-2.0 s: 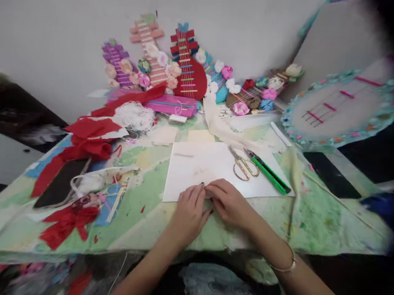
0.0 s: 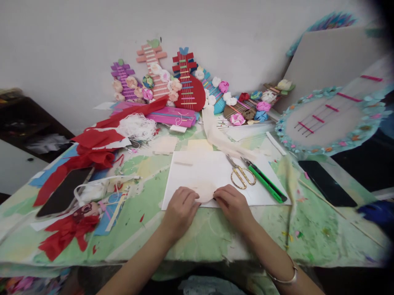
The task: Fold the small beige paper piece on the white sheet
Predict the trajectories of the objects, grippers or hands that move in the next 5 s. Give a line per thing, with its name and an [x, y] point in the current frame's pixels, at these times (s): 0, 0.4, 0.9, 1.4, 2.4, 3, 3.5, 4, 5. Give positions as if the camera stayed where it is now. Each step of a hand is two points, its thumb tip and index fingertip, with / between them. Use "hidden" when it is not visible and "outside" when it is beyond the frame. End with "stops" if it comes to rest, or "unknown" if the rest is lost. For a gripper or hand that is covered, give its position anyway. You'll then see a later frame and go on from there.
left hand: [199, 201]/[202, 200] [196, 200]/[200, 201] [195, 199]/[197, 200] [193, 196]/[194, 198] [194, 199]/[198, 196] [199, 210]/[204, 198] [199, 214]/[205, 198] [197, 214]/[198, 199] [194, 189]/[202, 182]
right hand: [218, 196]/[213, 200] [220, 196]/[215, 198] [218, 195]/[215, 198] [216, 194]/[216, 196] [216, 194]/[215, 194] [213, 203]/[207, 196] [214, 208]/[208, 196] [220, 208]/[213, 197] [229, 187]/[213, 184]

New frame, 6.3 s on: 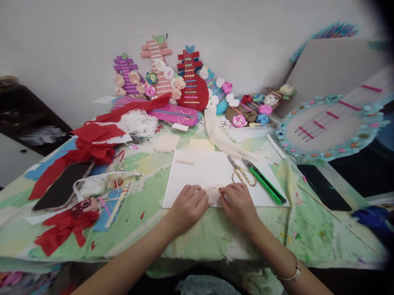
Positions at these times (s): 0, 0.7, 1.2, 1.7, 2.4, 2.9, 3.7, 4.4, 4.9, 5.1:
left hand: [208, 205]/[208, 201] [204, 199]/[206, 198] [201, 196]/[203, 198] [199, 195]/[202, 197] [201, 197]/[204, 198] [201, 197]/[202, 198] stops

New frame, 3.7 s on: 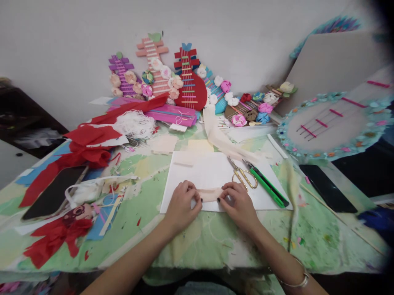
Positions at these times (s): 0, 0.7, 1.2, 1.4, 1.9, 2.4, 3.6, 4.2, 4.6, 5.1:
small beige paper piece: [209, 195] [210, 195] [209, 195] [209, 195] [209, 194] [208, 194] [210, 195] [208, 196] [211, 183] [212, 178]
left hand: [198, 199]/[198, 201] [198, 198]/[198, 201] [198, 200]/[198, 201] [198, 200]/[200, 200] [199, 201]/[204, 201] [202, 213]/[209, 200] [196, 211]/[200, 202] [209, 206]/[204, 184] [212, 197]/[208, 184] [212, 177]/[210, 174]
right hand: [223, 198]/[222, 200] [223, 198]/[222, 200] [223, 200]/[219, 199] [223, 200]/[217, 200] [221, 204]/[212, 203] [218, 211]/[210, 200] [222, 208]/[216, 199] [219, 192]/[216, 182] [215, 191]/[212, 185] [217, 185]/[215, 182]

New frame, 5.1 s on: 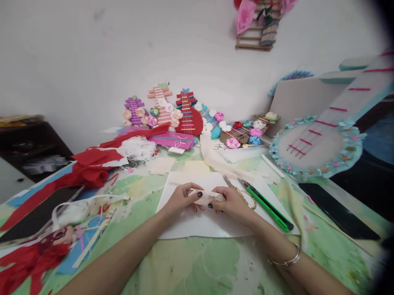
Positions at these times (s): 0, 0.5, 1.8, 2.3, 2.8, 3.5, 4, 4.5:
left hand: [205, 194]/[204, 192] [206, 195]/[204, 198] [204, 198]/[202, 187] [203, 194]/[202, 193] [198, 196]/[201, 192] [197, 197]/[200, 193] [197, 196]/[199, 193] [201, 194]/[196, 190]
right hand: [212, 205]/[211, 203] [212, 209]/[209, 206] [209, 201]/[210, 202] [215, 195]/[211, 191] [219, 198]/[216, 194] [222, 199]/[217, 195] [221, 198]/[218, 195] [218, 199]/[212, 200]

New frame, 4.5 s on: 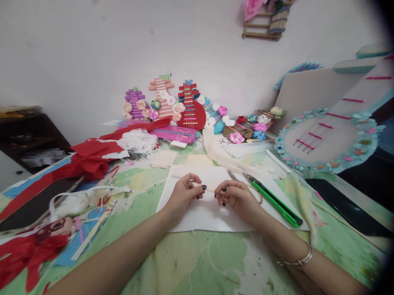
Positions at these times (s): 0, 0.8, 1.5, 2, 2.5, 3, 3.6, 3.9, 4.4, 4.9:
small beige paper piece: [208, 190] [209, 190] [210, 190] [217, 199] [217, 192] [214, 192] [213, 193] [214, 193] [215, 191] [217, 192]
left hand: [206, 187]/[200, 183] [212, 193]/[208, 185] [214, 196]/[215, 196] [214, 200]/[216, 202] [213, 197]/[213, 199] [208, 194]/[213, 196] [208, 194]/[213, 196] [208, 193]/[214, 193] [208, 194]/[210, 191] [209, 199]/[215, 198]
right hand: [224, 192]/[218, 193] [213, 195]/[213, 196] [214, 195]/[212, 190] [217, 193]/[218, 194] [219, 190]/[219, 181] [219, 190]/[215, 188] [219, 191]/[215, 193] [220, 189]/[218, 192] [223, 187]/[220, 189] [223, 186]/[222, 188]

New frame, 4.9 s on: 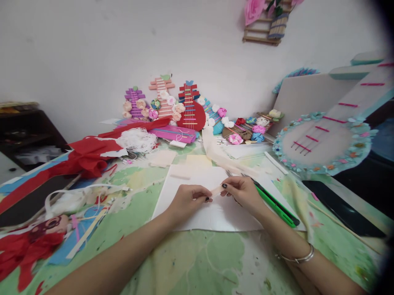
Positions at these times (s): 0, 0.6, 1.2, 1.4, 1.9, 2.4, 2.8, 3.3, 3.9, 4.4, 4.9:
small beige paper piece: [216, 192] [217, 196] [214, 193] [214, 193] [212, 195] [211, 196] [209, 192] [209, 188] [186, 178] [186, 179] [194, 181]
left hand: [208, 199]/[213, 198] [210, 203]/[218, 203] [208, 199]/[209, 188] [213, 201]/[211, 188] [210, 199]/[211, 200] [207, 199]/[208, 201] [201, 191]/[202, 191] [198, 188]/[193, 191] [182, 180]/[189, 174] [180, 178]/[184, 182] [199, 187]/[202, 189]
right hand: [222, 186]/[220, 188] [222, 195]/[220, 193] [224, 191]/[224, 193] [221, 194]/[220, 193] [219, 197]/[215, 197] [218, 196]/[214, 197] [220, 192]/[216, 194] [221, 187]/[221, 191] [247, 166]/[245, 167] [238, 169]/[235, 170] [214, 188]/[207, 175]

